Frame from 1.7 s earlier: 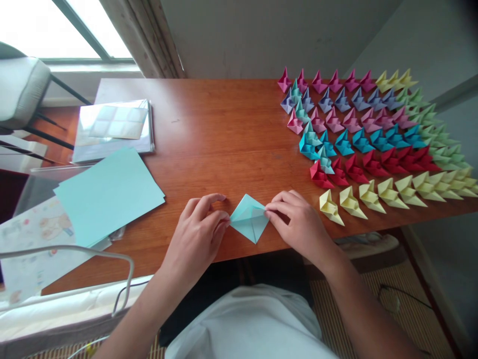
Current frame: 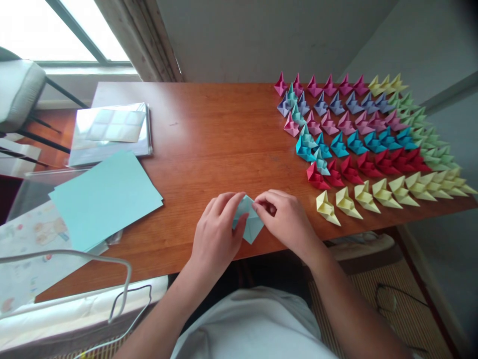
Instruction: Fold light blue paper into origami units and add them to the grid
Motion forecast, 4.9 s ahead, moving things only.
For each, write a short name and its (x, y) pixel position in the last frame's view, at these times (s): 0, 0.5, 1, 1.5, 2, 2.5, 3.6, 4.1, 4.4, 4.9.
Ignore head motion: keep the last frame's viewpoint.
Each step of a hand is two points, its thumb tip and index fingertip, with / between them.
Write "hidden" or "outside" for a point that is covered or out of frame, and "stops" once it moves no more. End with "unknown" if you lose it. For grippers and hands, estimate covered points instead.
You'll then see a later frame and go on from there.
left hand: (244, 213)/(247, 196) (244, 213)/(247, 203) (242, 220)/(250, 205) (241, 222)/(249, 207) (242, 237)/(252, 219) (267, 250)/(255, 218) (272, 261)/(257, 218) (230, 250)/(230, 220) (232, 218)/(231, 203) (247, 216)/(249, 202)
right hand: (256, 204)/(256, 210) (252, 202)/(256, 208) (253, 200)/(257, 208) (254, 201)/(248, 203) (258, 212)/(245, 201) (257, 211)/(245, 202) (275, 231)/(261, 215) (276, 229)/(261, 215) (271, 220)/(261, 217) (267, 214)/(263, 218)

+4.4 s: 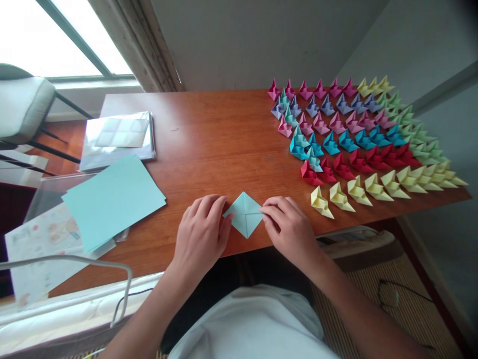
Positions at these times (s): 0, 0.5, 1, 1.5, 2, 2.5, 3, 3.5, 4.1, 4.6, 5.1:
light blue folded origami paper: (244, 214) (248, 218) (244, 216) (246, 200) (243, 215) (243, 213) (242, 208) (241, 206) stops
left hand: (230, 215)/(228, 201) (244, 213)/(246, 200) (242, 213)/(245, 196) (235, 206)/(230, 205) (231, 218)/(241, 215) (231, 224)/(237, 219) (230, 221)/(235, 218) (228, 211)/(231, 207) (240, 229)/(248, 207) (257, 239)/(251, 207) (259, 239)/(249, 207)
right hand: (267, 215)/(258, 213) (263, 211)/(259, 214) (259, 212)/(251, 217) (253, 214)/(255, 197) (256, 218)/(247, 216) (258, 220)/(253, 218) (258, 216)/(252, 219) (256, 207)/(252, 208) (255, 207)/(253, 208) (255, 207)/(253, 208) (261, 202)/(255, 205)

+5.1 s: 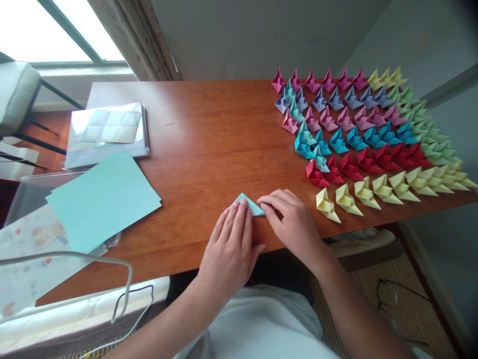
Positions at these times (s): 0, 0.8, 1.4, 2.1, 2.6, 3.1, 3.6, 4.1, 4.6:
light blue folded origami paper: (246, 205) (244, 205) (243, 205) (245, 206) (245, 206) (244, 208) (249, 210) (247, 217) (251, 218)
left hand: (261, 243)/(252, 210) (260, 243)/(252, 209) (262, 244)/(252, 209) (270, 260)/(252, 212) (269, 259)/(260, 215) (229, 262)/(219, 222) (241, 219)/(245, 199) (246, 223)/(235, 186) (244, 213)/(239, 209)
right hand: (264, 204)/(257, 207) (253, 200)/(247, 195) (249, 194)/(241, 194) (275, 235)/(261, 216) (272, 233)/(260, 212) (274, 230)/(260, 213) (262, 216)/(260, 204) (267, 219)/(260, 218) (267, 218)/(263, 202)

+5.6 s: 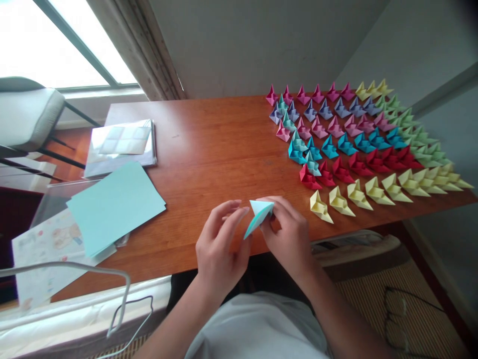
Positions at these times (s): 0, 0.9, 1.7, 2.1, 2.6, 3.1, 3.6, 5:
light blue folded origami paper: (258, 214) (250, 217) (248, 223) (247, 223) (250, 230) (254, 238) (235, 242) (243, 246)
left hand: (243, 229)/(251, 211) (250, 233)/(256, 210) (236, 228)/(249, 209) (244, 222)/(245, 210) (251, 230)/(248, 216) (238, 234)/(251, 222) (248, 233)/(248, 224) (247, 234)/(249, 235)
right hand: (266, 212)/(253, 204) (256, 223)/(244, 207) (262, 219)/(247, 213) (262, 226)/(245, 217) (266, 229)/(252, 212) (259, 222)/(254, 211) (250, 225)/(249, 215) (254, 221)/(257, 229)

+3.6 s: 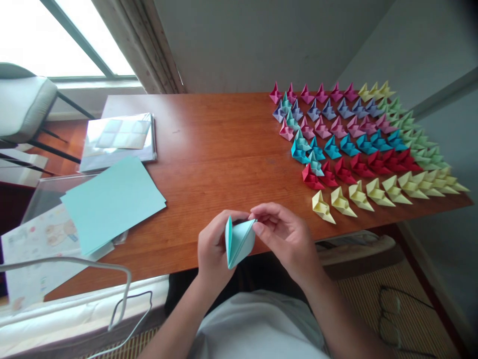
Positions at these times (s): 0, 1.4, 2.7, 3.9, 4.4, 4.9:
light blue folded origami paper: (239, 241) (246, 245) (252, 221) (257, 228) (257, 223) (260, 229)
left hand: (252, 232)/(252, 223) (250, 233)/(252, 234) (240, 230)/(229, 234) (260, 233)/(255, 235) (255, 227)/(251, 225) (256, 231)/(255, 235)
right hand: (254, 224)/(253, 214) (258, 220)/(260, 228) (269, 223)/(257, 214) (261, 214)/(261, 218) (262, 211)/(263, 215) (253, 225)/(253, 227)

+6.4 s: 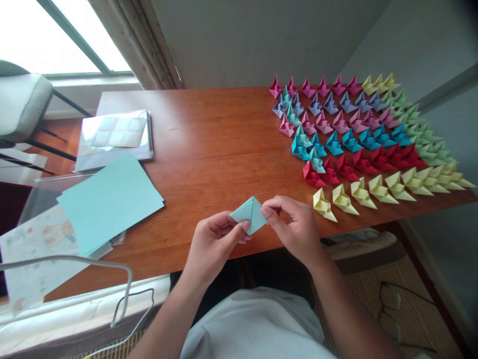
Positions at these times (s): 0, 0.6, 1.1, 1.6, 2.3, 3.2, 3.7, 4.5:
left hand: (255, 225)/(250, 233) (234, 213)/(238, 210) (241, 215)/(248, 210) (247, 219)/(252, 204) (239, 219)/(248, 214) (240, 213)/(242, 214) (238, 210)/(240, 211) (237, 208)/(239, 207)
right hand: (261, 210)/(261, 217) (249, 201)/(247, 206) (255, 197)/(249, 198) (255, 209)/(247, 195) (254, 222)/(250, 209) (258, 210)/(253, 214) stops

